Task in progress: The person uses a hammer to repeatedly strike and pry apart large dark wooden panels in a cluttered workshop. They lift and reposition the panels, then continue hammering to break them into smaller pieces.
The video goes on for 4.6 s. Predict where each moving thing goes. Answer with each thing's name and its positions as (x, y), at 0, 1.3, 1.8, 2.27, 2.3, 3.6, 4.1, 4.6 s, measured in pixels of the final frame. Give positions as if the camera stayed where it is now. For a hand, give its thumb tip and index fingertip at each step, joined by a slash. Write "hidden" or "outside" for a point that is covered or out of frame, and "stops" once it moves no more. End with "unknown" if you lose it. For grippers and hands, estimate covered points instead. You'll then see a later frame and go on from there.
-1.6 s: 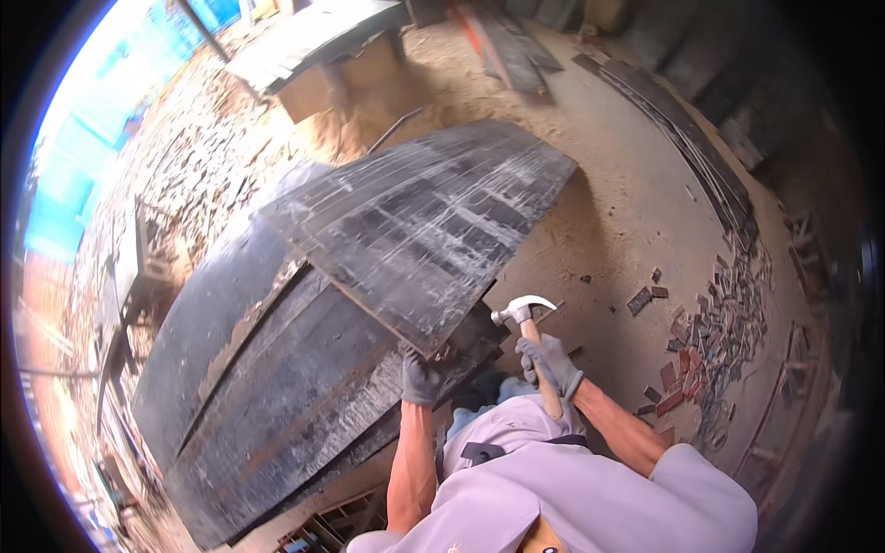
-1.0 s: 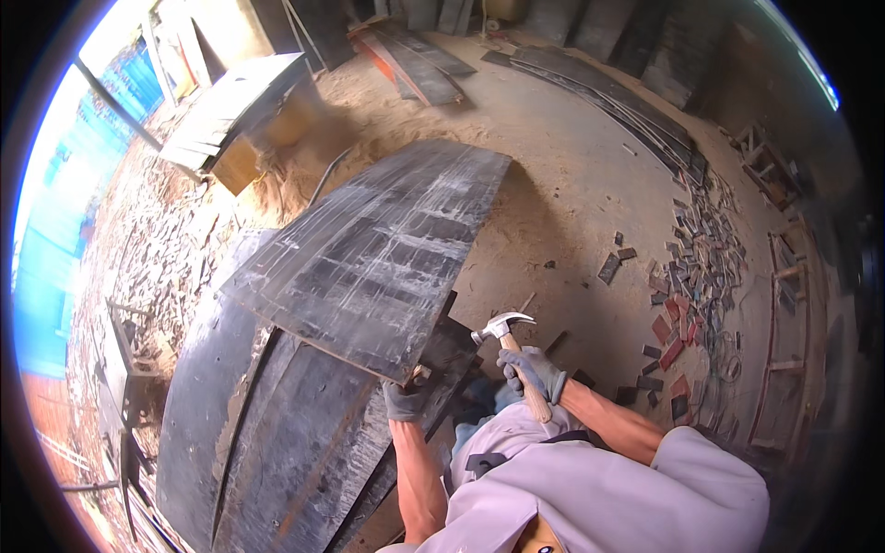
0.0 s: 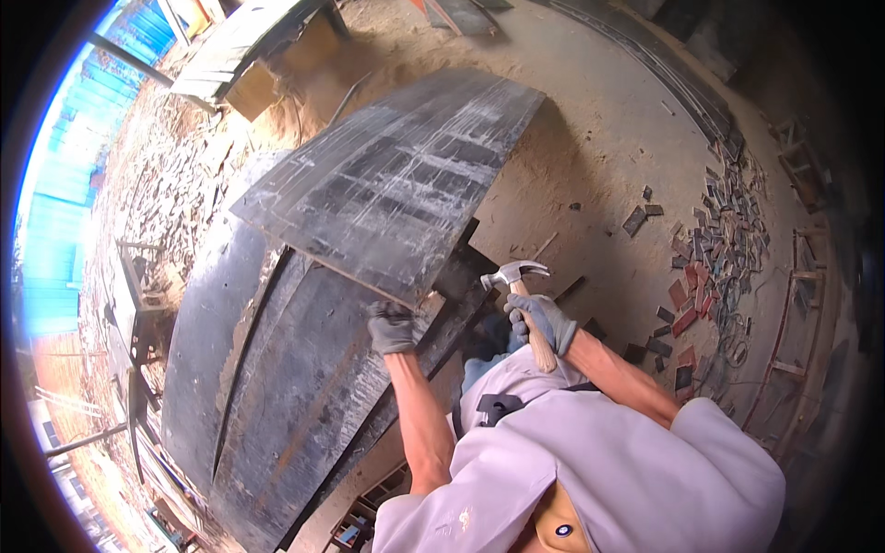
claw hammer with wooden handle: (523, 300) (659, 293) (472, 237) (389, 274) (394, 277) (379, 258) (429, 252) (500, 153)
dark panel with white streaks: (401, 180) (507, 190) (470, 200) (444, 215) (444, 212) (436, 210) (452, 203) (509, 181)
left hand: (395, 302)/(397, 299) (388, 303)/(395, 302) (372, 307)/(393, 287) (371, 317)/(389, 293) (372, 317)/(389, 292) (368, 314)/(389, 284) (375, 293)/(393, 280) (491, 309)/(494, 309)
right hand: (514, 297)/(514, 307) (650, 296)/(657, 299) (468, 247)/(474, 248) (392, 284)/(394, 277) (396, 286)/(398, 278) (376, 263)/(403, 278) (432, 254)/(445, 277) (490, 162)/(498, 168)

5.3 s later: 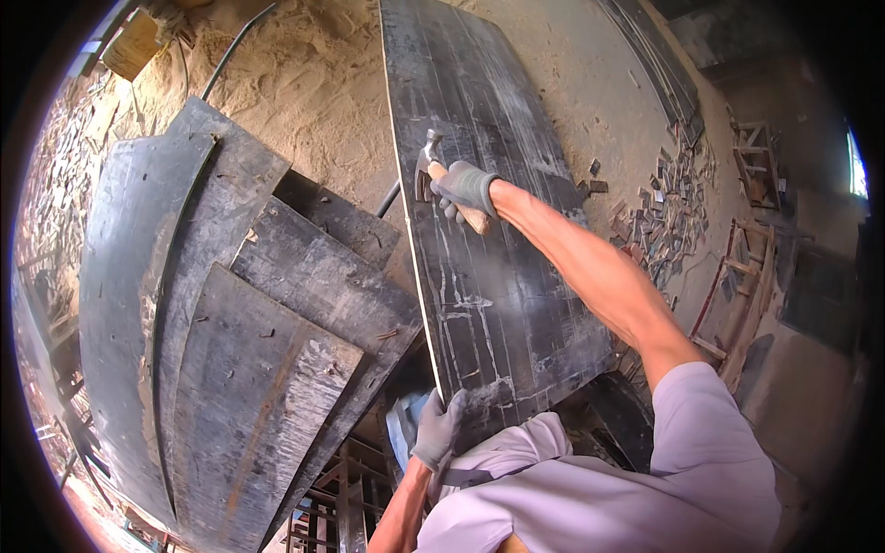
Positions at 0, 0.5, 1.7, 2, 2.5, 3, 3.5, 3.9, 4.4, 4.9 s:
claw hammer with wooden handle: (442, 177) (439, 210) (472, 150) (469, 163) (472, 167) (489, 197) (492, 218) (608, 344) (662, 401) (691, 379)
dark panel with white streaks: (491, 200) (491, 180) (488, 190) (488, 194) (491, 199) (492, 193) (504, 171) (538, 196) (631, 206) (649, 182)
left hand: (459, 392)/(458, 384) (383, 187)/(421, 180) (385, 188)/(420, 182) (384, 189)/(419, 184) (385, 189)/(420, 184) (385, 189)/(422, 185) (439, 284)/(452, 290) (474, 332)/(488, 333) (639, 327)/(641, 326) (596, 152)/(609, 164)
right hand: (431, 183)/(439, 200) (426, 231)/(442, 232) (467, 168)/(481, 177) (463, 174)/(476, 188) (472, 166)/(481, 177) (470, 211)/(479, 223) (481, 237)/(492, 246) (597, 349)/(591, 351) (666, 397)/(666, 385) (691, 372)/(688, 366)

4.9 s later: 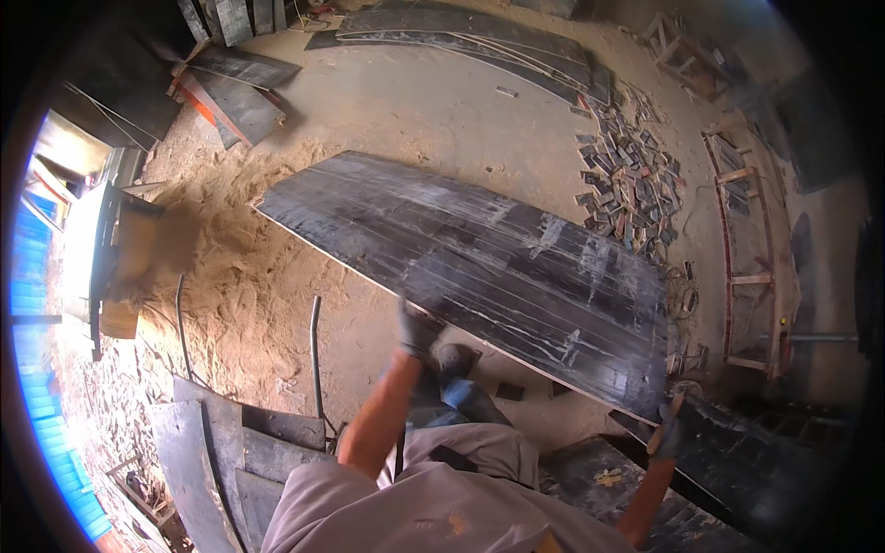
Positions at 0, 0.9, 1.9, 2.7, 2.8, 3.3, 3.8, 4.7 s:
claw hammer with wooden handle: (673, 408) (527, 198) (486, 207) (514, 204) (508, 201) (500, 242) (512, 214) (493, 220)
dark panel with white streaks: (484, 263) (442, 204) stops
left hand: (399, 294)/(426, 286) (461, 246)/(472, 249) (438, 223)/(457, 233) (443, 229)/(458, 236) stops
right hand: (668, 403)/(667, 392) (526, 203)/(530, 211) (482, 209)/(488, 218) (507, 208)/(510, 215) (506, 207)/(510, 214) (524, 244)/(517, 230) (514, 216)/(513, 228) (490, 224)/(496, 237)

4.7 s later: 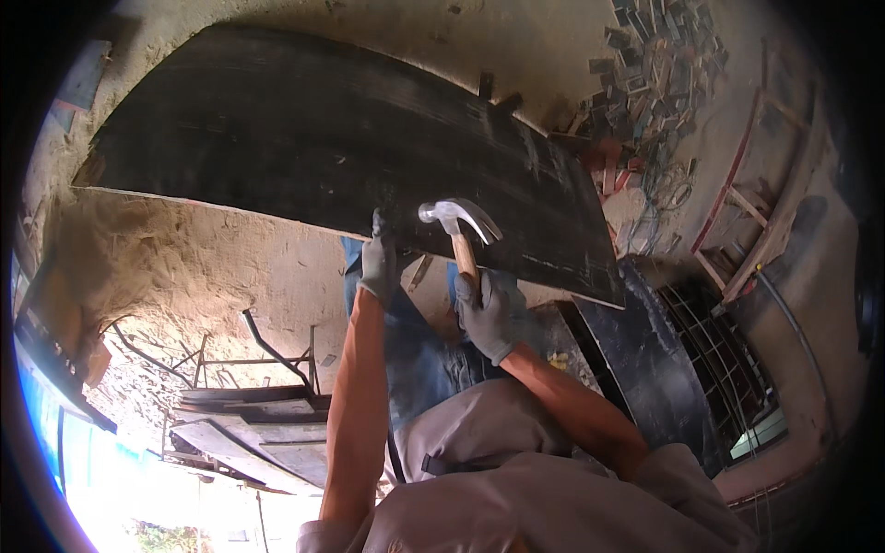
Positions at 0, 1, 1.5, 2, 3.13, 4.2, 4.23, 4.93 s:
claw hammer with wooden handle: (463, 250) (462, 215) (472, 220) (479, 209) (272, 174) (280, 131) (278, 121) (281, 149)
dark panel with white streaks: (362, 145) (362, 144) (363, 145) (326, 134) (309, 129) (314, 119) (312, 118) (324, 120)
left hand: (376, 214)/(405, 217) (418, 251)/(415, 236) (404, 236)/(411, 228) (189, 192)/(221, 160) (219, 183)/(260, 188) (279, 198)/(289, 182) (277, 197)/(286, 181) (286, 204)/(293, 191)
right hand: (457, 284)/(466, 286) (469, 238)/(490, 240) (470, 258)/(485, 262) (487, 233)/(495, 239) (265, 211)/(290, 214) (300, 171)/(309, 132) (295, 164)/(307, 126) (300, 189)/(313, 154)

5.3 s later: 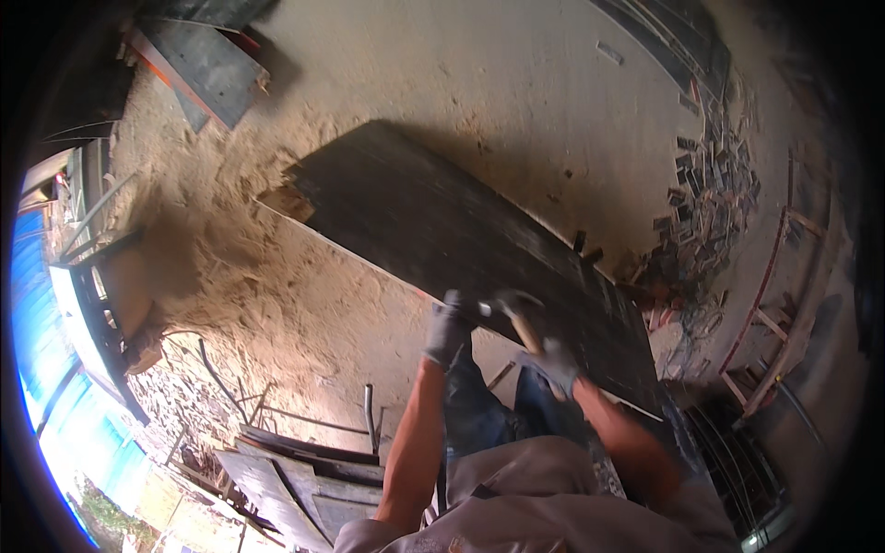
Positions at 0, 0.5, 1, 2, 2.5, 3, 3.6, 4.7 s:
claw hammer with wooden handle: (524, 329) (612, 376) (674, 367) (682, 12) (451, 310) (389, 529) (432, 546) (295, 495)
dark panel with white streaks: (463, 246) (500, 247) (537, 236) outside stops
dark panel with rust stripe: (339, 505) (339, 505) (339, 505) (339, 505) (339, 505) (339, 505) (339, 505) (361, 531)
left hand: (456, 291)/(466, 289) (490, 256)/(496, 262) (570, 230)/(563, 228) outside (410, 280)/(387, 312) (396, 552)/(377, 544) outside (385, 491)/(407, 486)
right hand: (522, 354)/(534, 359) (614, 363)/(599, 362) (673, 337)/(664, 332) (667, 17)/(665, 28) (656, 279)/(629, 262) (643, 520)/(629, 517) (492, 521)/(496, 509) (304, 496)/(306, 494)

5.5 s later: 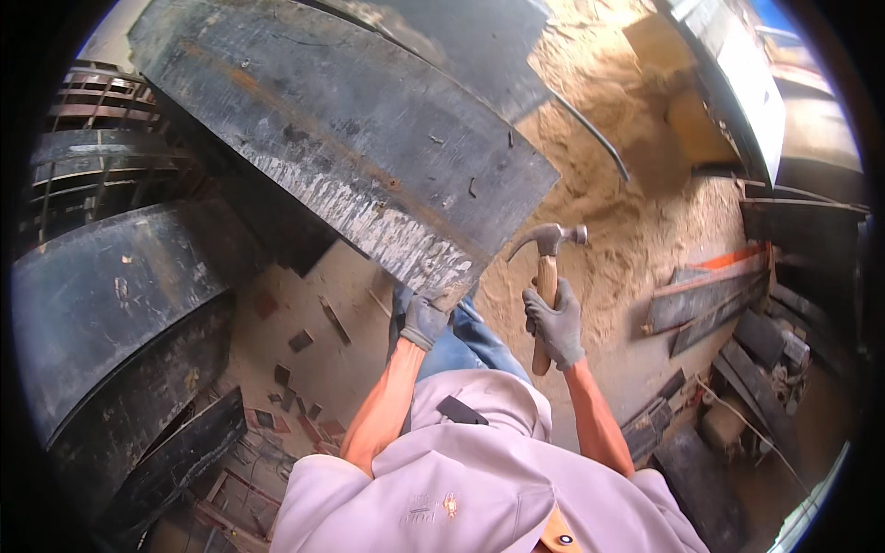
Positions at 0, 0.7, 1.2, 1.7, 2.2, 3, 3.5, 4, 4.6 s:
claw hammer with wooden handle: (546, 281) (447, 276) (477, 316) (489, 298) (479, 311) (472, 319) (481, 339) (547, 258) (516, 226)
dark panel with rust stripe: (353, 145) (388, 208) (387, 209) (382, 234) (382, 248) (390, 240) (392, 240) (379, 179) (378, 159)
left hand: (434, 282)/(449, 267) (418, 288)/(452, 278) (428, 285)/(470, 284) (417, 294)/(449, 283) (415, 298)/(454, 285) (414, 301)/(452, 289) (409, 306)/(442, 291) (420, 303)/(439, 299) (422, 311)/(426, 313)
right hand: (531, 296)/(535, 289) (445, 291)/(458, 285) (476, 325)/(485, 320) (485, 317)/(489, 323) (476, 326)/(479, 340) (479, 342)/(486, 338) (483, 351)/(492, 345) (533, 269)/(535, 270) (507, 245)/(518, 246)

